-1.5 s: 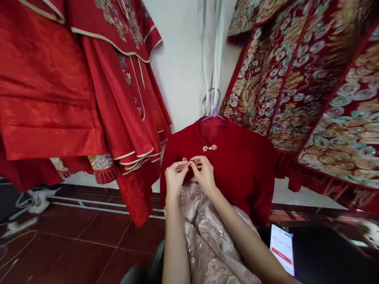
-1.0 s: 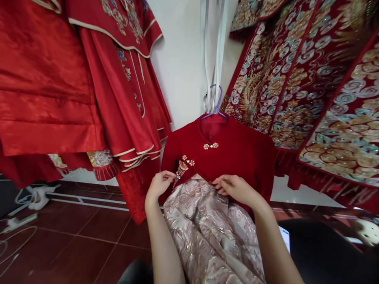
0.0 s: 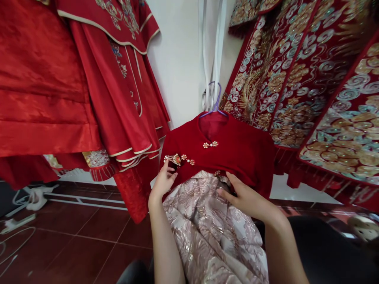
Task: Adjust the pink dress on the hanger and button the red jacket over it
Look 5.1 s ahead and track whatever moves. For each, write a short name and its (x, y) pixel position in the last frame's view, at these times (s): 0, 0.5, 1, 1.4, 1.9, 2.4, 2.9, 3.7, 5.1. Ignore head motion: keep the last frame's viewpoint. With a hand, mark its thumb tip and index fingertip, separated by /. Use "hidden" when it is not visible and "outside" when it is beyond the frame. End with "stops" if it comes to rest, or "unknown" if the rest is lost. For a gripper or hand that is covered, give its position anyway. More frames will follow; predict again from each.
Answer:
left hand: (177, 173)/(168, 159) (183, 174)/(175, 162) (183, 179)/(180, 174) (192, 190)/(193, 184) (190, 191)/(189, 184) (191, 189)/(190, 184) (190, 190)/(192, 186) (188, 189)/(189, 183) (185, 160)/(186, 160)
right hand: (219, 189)/(224, 171) (213, 183)/(215, 172) (209, 186)/(212, 184) (208, 195)/(211, 192) (194, 181)/(198, 182) (193, 183)/(196, 183) (193, 184)/(197, 183) (197, 186)/(196, 184) (202, 191)/(201, 189)

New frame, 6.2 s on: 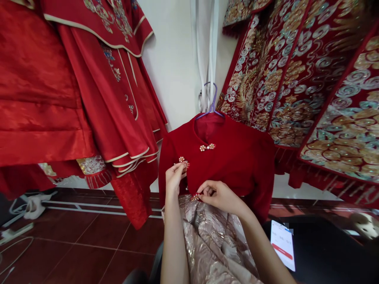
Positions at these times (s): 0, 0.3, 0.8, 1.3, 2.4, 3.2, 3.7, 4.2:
red velvet jacket: (216, 163) (217, 163) (223, 163) (224, 162) (220, 167) (220, 138) (222, 136) (235, 149)
left hand: (187, 163)/(187, 163) (195, 153)/(197, 153) (212, 149)/(211, 148) (213, 149)/(209, 148) (209, 147)/(210, 147) (182, 145)/(172, 133) (168, 138)/(171, 130) (168, 156)/(167, 157)
right hand: (201, 196)/(199, 195) (211, 205)/(207, 202) (220, 196)/(217, 195) (227, 188)/(223, 188) (213, 132)/(229, 111) (257, 141)/(264, 124) (273, 132)/(276, 122) (269, 148)/(265, 151)

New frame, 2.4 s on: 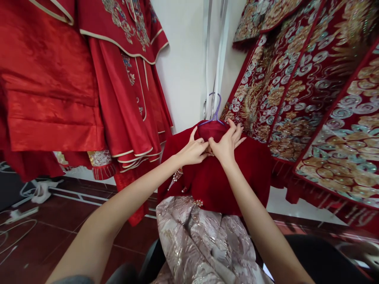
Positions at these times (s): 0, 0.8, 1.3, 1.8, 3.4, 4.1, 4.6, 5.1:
red velvet jacket: (214, 172) (218, 145) (221, 143) (232, 156) (172, 184) stops
pink brocade dress: (204, 241) (204, 241) (204, 241) (204, 241) (205, 219) stops
left hand: (209, 153)/(209, 152) (183, 148)/(176, 136) (171, 140)/(175, 133) (169, 157)/(168, 158) (174, 139)/(173, 141) (180, 141)/(180, 144) stops
right hand: (214, 139)/(230, 120) (255, 151)/(264, 136) (271, 144)/(276, 136) (268, 160)/(263, 162) (268, 149)/(271, 149) (275, 170)/(276, 171) unknown

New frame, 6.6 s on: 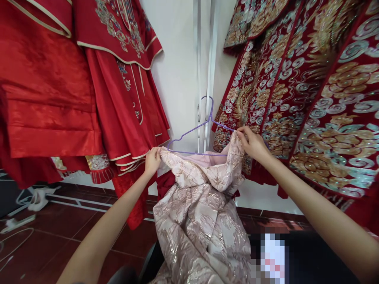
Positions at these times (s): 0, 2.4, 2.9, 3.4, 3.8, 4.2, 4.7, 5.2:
red velvet jacket: (166, 184) (250, 197) (249, 193) (221, 149) (219, 146) (220, 149) (224, 152) (223, 152)
left hand: (160, 149)/(163, 150) (180, 168)/(182, 164) (185, 163)/(184, 162) (164, 148)/(165, 145) (165, 142)/(168, 140) (166, 154)/(165, 151) unknown

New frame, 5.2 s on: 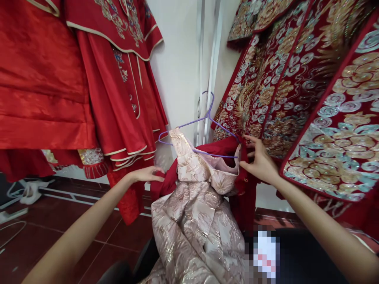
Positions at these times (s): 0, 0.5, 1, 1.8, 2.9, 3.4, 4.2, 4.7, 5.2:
red velvet jacket: (224, 150) (215, 150) (210, 146) (220, 169) (216, 171) (212, 171) stops
left hand: (165, 181)/(166, 181) (161, 145)/(158, 150) (158, 128)/(154, 123) (195, 157)/(197, 154) (191, 154)/(192, 151) (194, 157)/(196, 154) (199, 154)/(199, 157) (188, 156)/(200, 155) (184, 167)/(197, 165)
right hand: (241, 161)/(244, 139) (235, 150)/(241, 144) (238, 152)/(243, 146) (210, 164)/(209, 159) (199, 156)/(201, 153) (202, 154)/(202, 152) (201, 155)/(203, 149) (194, 183)/(206, 168) (192, 184)/(198, 172)

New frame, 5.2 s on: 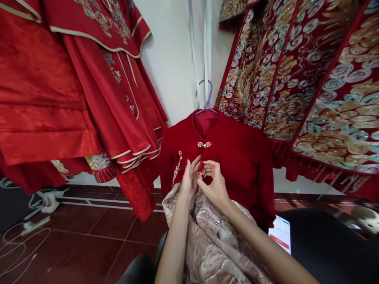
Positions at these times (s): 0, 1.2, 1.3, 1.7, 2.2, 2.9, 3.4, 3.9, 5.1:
left hand: (189, 160)/(202, 157) (187, 160)/(183, 155) (187, 160)/(183, 154) (184, 156)/(183, 153) (182, 157)/(184, 154) (179, 186)/(182, 182) (188, 191)/(192, 191) (195, 179)/(191, 172) (189, 177)/(190, 175)
right hand: (200, 176)/(204, 163) (188, 156)/(186, 154) (188, 156)/(186, 154) (186, 154)/(183, 152) (185, 153)/(184, 152) (201, 181)/(200, 178) (202, 186)/(202, 184) (199, 180)/(199, 177) (196, 174)/(197, 174)

